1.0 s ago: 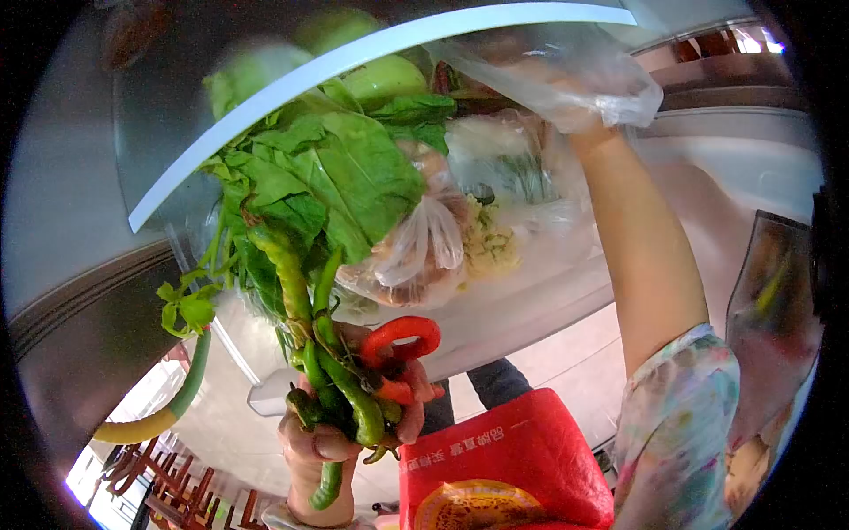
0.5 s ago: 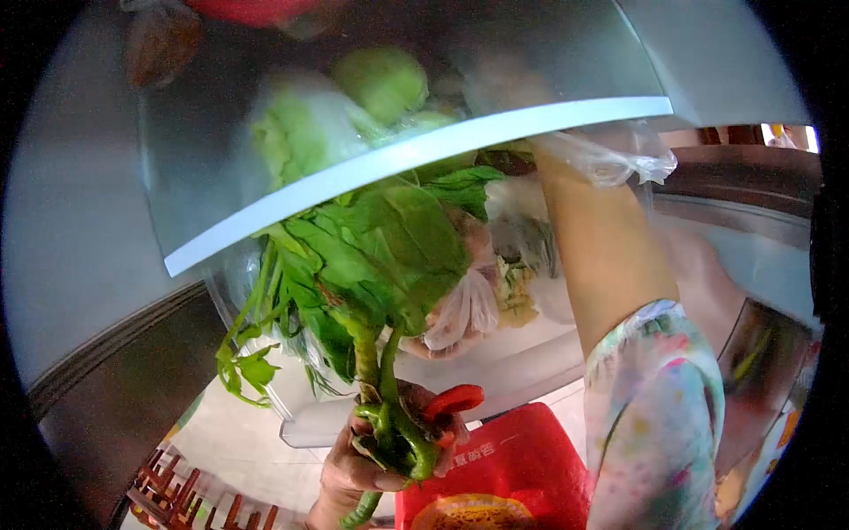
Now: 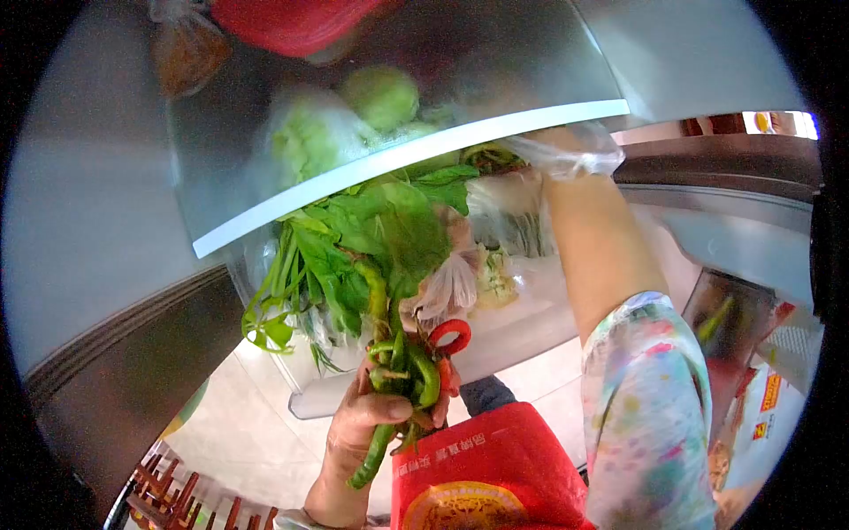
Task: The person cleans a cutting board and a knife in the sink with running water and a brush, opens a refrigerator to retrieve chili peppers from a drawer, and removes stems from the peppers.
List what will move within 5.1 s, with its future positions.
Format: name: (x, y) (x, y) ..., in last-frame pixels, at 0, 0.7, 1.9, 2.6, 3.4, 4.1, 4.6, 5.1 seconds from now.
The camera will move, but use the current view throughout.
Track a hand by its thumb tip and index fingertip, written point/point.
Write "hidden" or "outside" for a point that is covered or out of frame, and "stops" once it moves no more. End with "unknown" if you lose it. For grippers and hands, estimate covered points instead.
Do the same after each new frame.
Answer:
bunch of green and red chili peppers: (402, 371) (408, 380) (413, 372) (411, 375) (380, 491) outside hidden hidden
clear plastic bag: (537, 117) (537, 151) (554, 158) (586, 147) (561, 155) hidden hidden hidden
clear vegetable drawer: (424, 278) (424, 278) (424, 278) (424, 278) (435, 250) (393, 137) stops
left hand: (402, 411)/(435, 356) (414, 400)/(441, 345) (418, 392)/(441, 333) (418, 393)/(440, 330) (378, 520)/(409, 452) outside/(391, 529) unknown
right hand: (509, 107)/(508, 96) (528, 148)/(524, 135) (507, 178)/(501, 160) (569, 163)/(584, 135) (487, 360)/(472, 363) (489, 293)/(503, 254) (672, 413)/(669, 412) (764, 404)/(766, 381)

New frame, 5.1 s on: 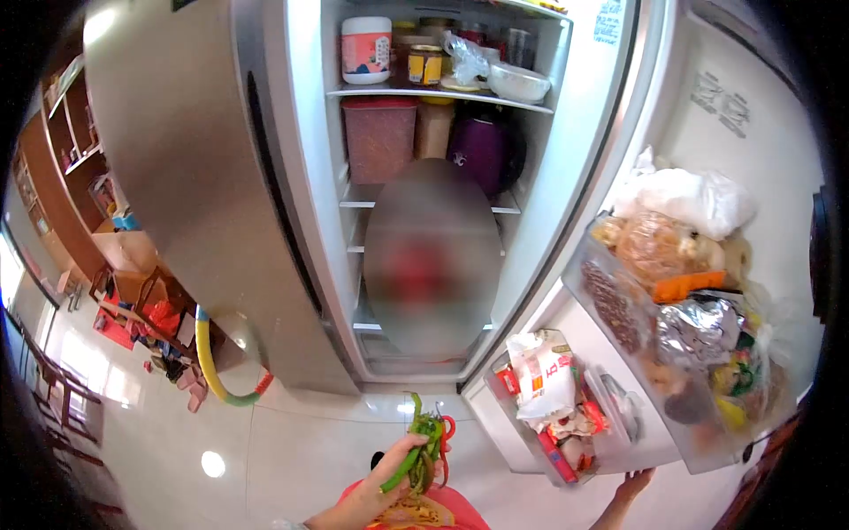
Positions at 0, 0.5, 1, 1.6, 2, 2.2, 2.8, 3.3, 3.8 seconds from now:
bunch of green and red chili peppers: (426, 443) (457, 516) (263, 523) (118, 458) (70, 403) (55, 396) (38, 360) (31, 321) (28, 309)
refrigerator door with shelves: (690, 278) (687, 261) (612, 153) (62, 308) hidden hidden hidden hidden hidden
left hand: (425, 440)/(443, 442) (459, 515)/(478, 505) (257, 528)/(277, 518) (113, 454)/(121, 450) (66, 400)/(74, 393) (51, 393)/(57, 387) (35, 358)/(41, 355) (30, 320)/(34, 320) (27, 307)/(29, 308)
right hand: (654, 465)/(653, 455) (634, 480)/(634, 472) (404, 515)/(404, 504) (125, 435)/(128, 437) (81, 378)/(85, 384) (69, 376)/(72, 380) (39, 350)/(39, 349) (31, 312)/(33, 313) (29, 303)/(31, 302)

